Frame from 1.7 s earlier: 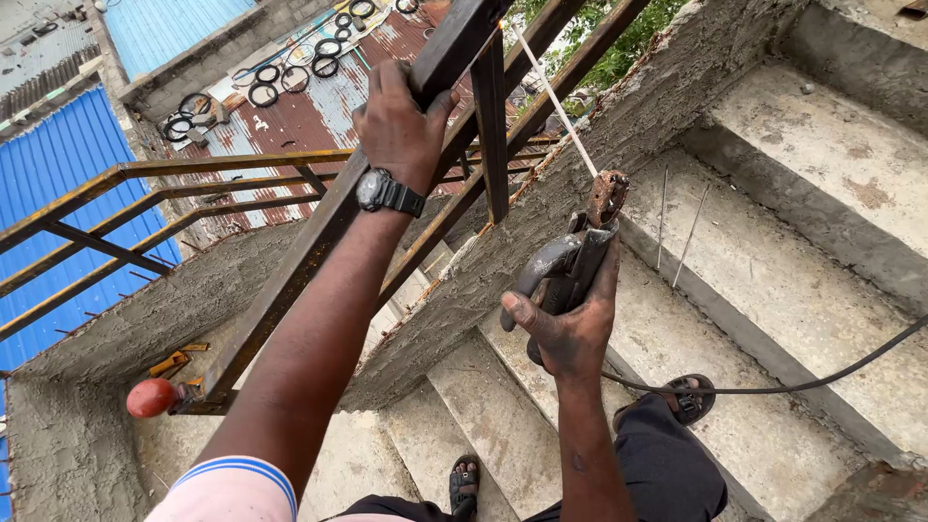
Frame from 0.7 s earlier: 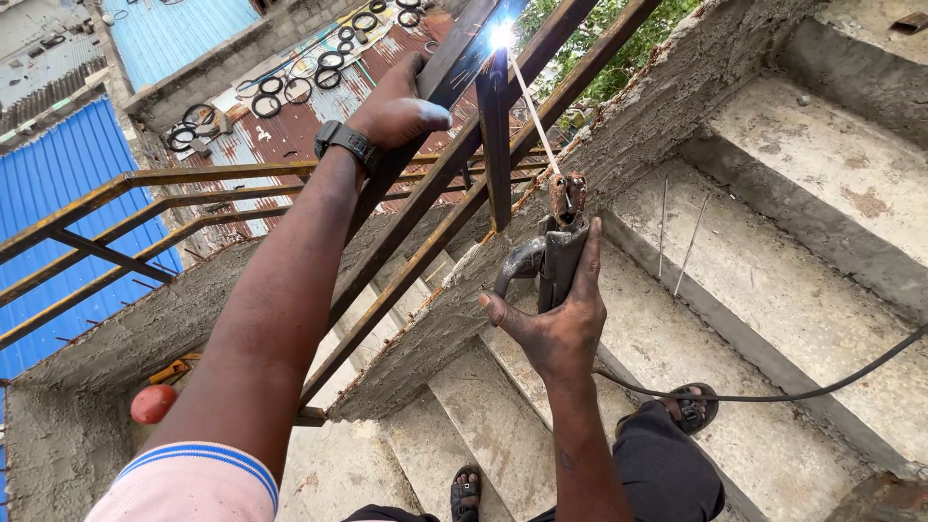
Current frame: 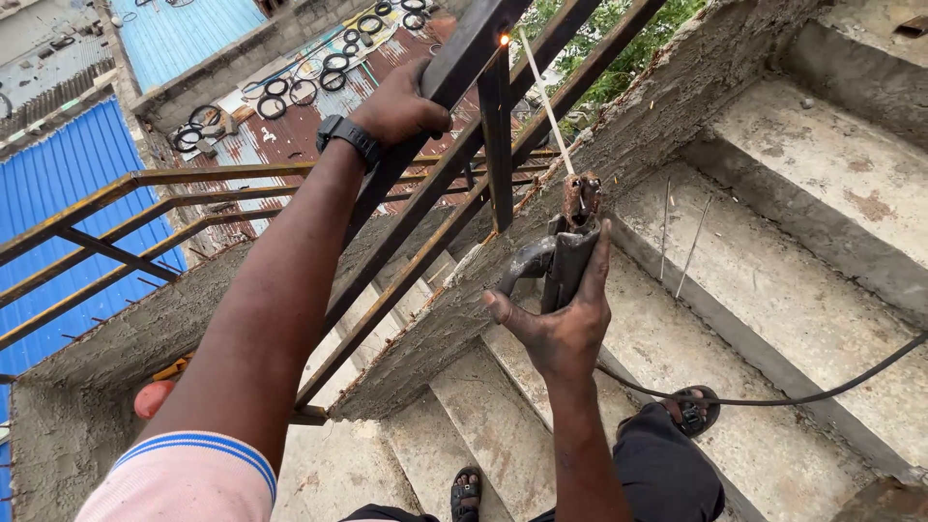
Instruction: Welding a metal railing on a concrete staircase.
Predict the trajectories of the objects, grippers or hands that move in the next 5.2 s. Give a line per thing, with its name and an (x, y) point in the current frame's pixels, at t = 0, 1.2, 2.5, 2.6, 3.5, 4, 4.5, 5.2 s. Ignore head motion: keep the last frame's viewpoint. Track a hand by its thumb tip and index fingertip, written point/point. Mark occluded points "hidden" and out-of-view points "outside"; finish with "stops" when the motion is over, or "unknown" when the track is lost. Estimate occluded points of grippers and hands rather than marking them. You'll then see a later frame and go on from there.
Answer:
left hand: (447, 123)/(447, 74) (447, 119)/(445, 66) (446, 114)/(449, 58) (450, 113)/(448, 62) (449, 113)/(447, 55) (452, 114)/(453, 68) (452, 114)/(450, 58) (454, 117)/(456, 70)
right hand: (484, 302)/(609, 225) (483, 295)/(602, 220) (481, 292)/(598, 219) stops

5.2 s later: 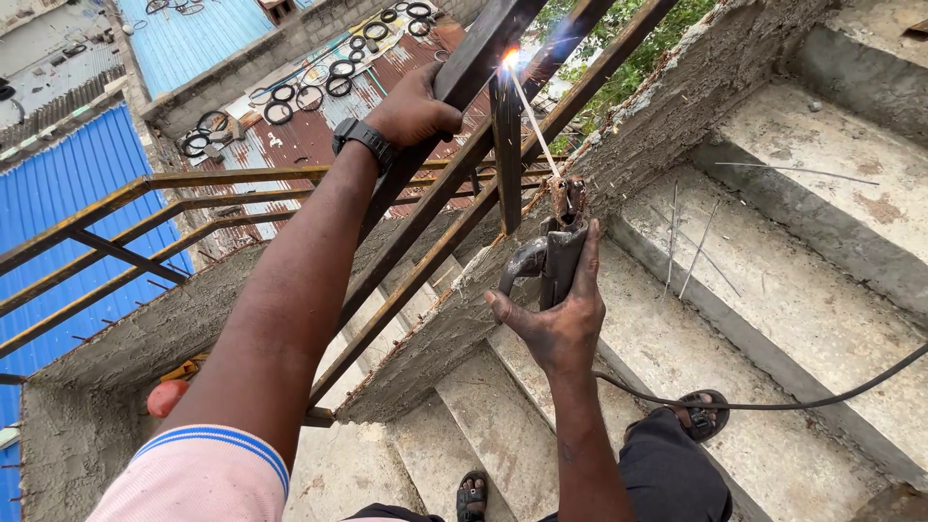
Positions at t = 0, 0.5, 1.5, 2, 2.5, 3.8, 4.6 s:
black electrode holder with welding rod: (560, 257) (561, 256) (547, 265) (552, 268) (582, 281) (515, 268) (534, 264)
right hand: (485, 296)/(595, 224) (484, 298)/(597, 227) (509, 305)/(584, 236) (493, 306)/(578, 240) (591, 287)/(588, 230) (464, 297)/(524, 233) (480, 293)/(527, 248)

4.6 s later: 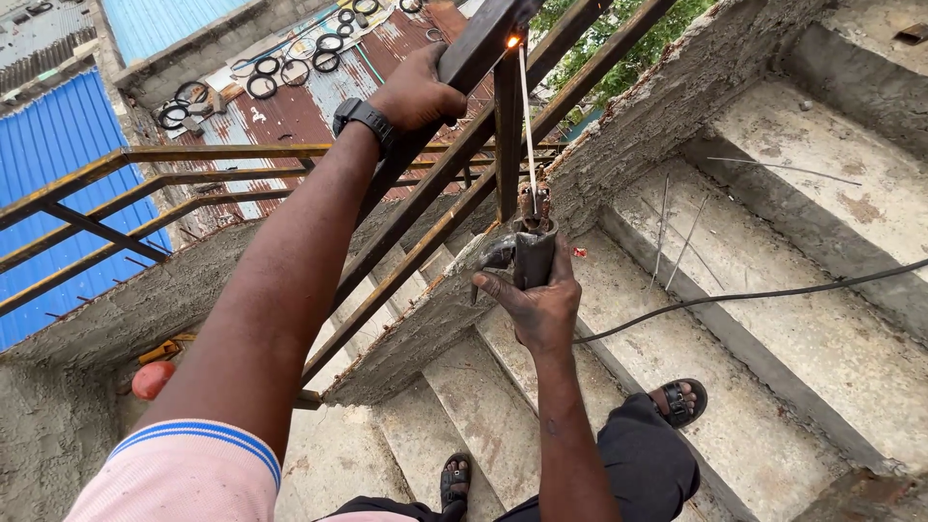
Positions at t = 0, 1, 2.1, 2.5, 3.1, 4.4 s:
left hand: (459, 110)/(455, 57) (462, 106)/(459, 62) (466, 106)/(462, 55) (468, 106)/(467, 57) (470, 102)/(461, 45) (473, 105)/(476, 63)

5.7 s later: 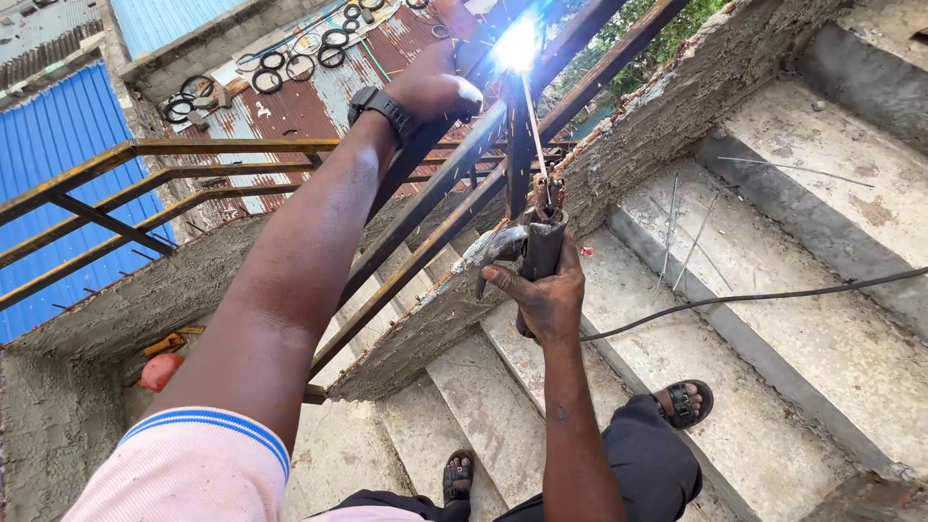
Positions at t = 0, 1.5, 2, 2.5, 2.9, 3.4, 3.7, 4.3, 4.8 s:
black electrode holder with welding rod: (542, 246) (577, 316) (593, 362) (569, 367) (542, 376) (746, 472) outside (724, 429) (739, 347)
left hand: (474, 103)/(483, 75) (475, 127)/(472, 77) (478, 128)/(468, 109) (483, 120)/(458, 98) (500, 115)/(457, 100) (539, 265)/(485, 217) (547, 243)/(504, 217) (531, 281)/(477, 275) (535, 275)/(482, 266)
right hand: (488, 272)/(530, 230) (525, 329)/(566, 295) (541, 369)/(593, 338) (544, 392)/(577, 366) (507, 392)/(543, 366) (717, 490)/(787, 459) outside (747, 488)/(756, 374) (741, 400)/(744, 304)

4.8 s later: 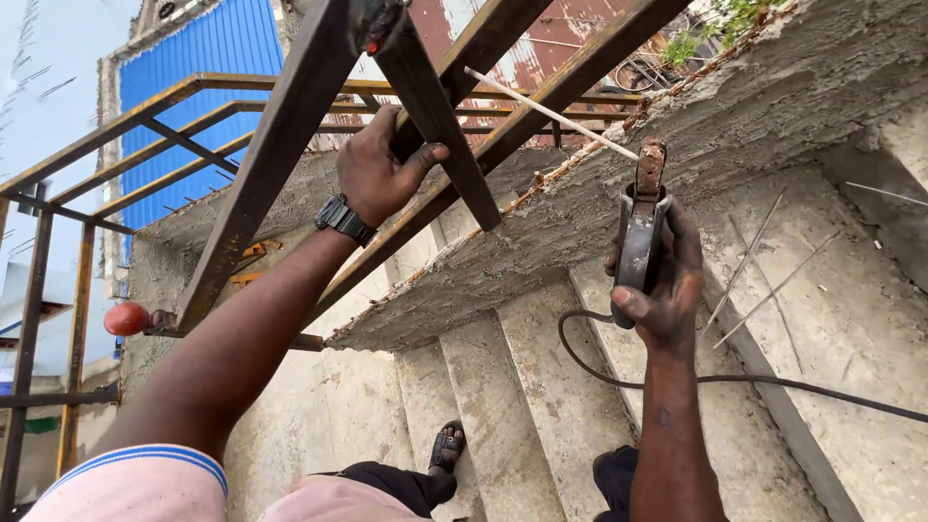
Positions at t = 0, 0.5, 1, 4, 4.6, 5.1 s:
black electrode holder with welding rod: (639, 239) (611, 256) (608, 262) (395, 167) (399, 161) (394, 158)
left hand: (446, 153)/(399, 142) (405, 132)/(355, 119) (409, 174)/(361, 93) (308, 420)/(288, 436) (314, 418)/(302, 430) (314, 416)/(303, 428)
right hand: (619, 291)/(664, 196) (610, 285)/(615, 221) (596, 284)/(614, 231) (399, 207)/(405, 161) (402, 200)/(411, 156) (398, 197)/(412, 154)

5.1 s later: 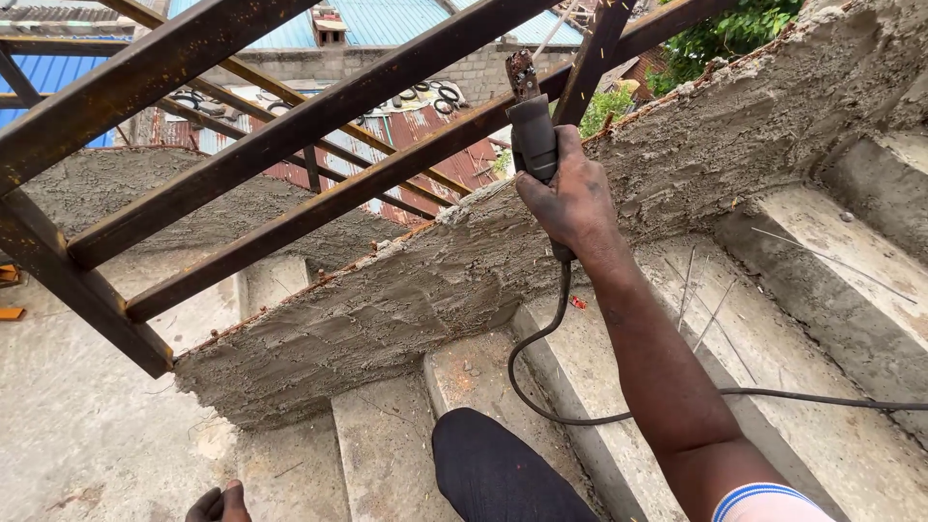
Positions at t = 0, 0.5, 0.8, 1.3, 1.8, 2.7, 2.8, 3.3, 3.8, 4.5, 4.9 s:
black electrode holder with welding rod: (534, 139) (531, 133) (533, 132) (533, 128) (535, 128) (525, 221) (525, 219) (521, 215) (522, 210) stops
left hand: (234, 479)/(209, 496) (236, 482)/(214, 501) (236, 480)/(212, 497) (238, 481)/(214, 498) (236, 484)/(213, 500) (248, 470)/(229, 482) (248, 471)/(228, 483) (249, 470)/(227, 484) (253, 468)/(231, 482) (254, 465)/(236, 476) (257, 462)/(237, 474)
right hand: (523, 179)/(549, 144) (521, 177)/(546, 139) (520, 176)/(545, 139) (519, 173)/(543, 136) (516, 173)/(539, 136) (515, 255)/(532, 215) (516, 253)/(534, 216) (510, 247)/(530, 213) stops

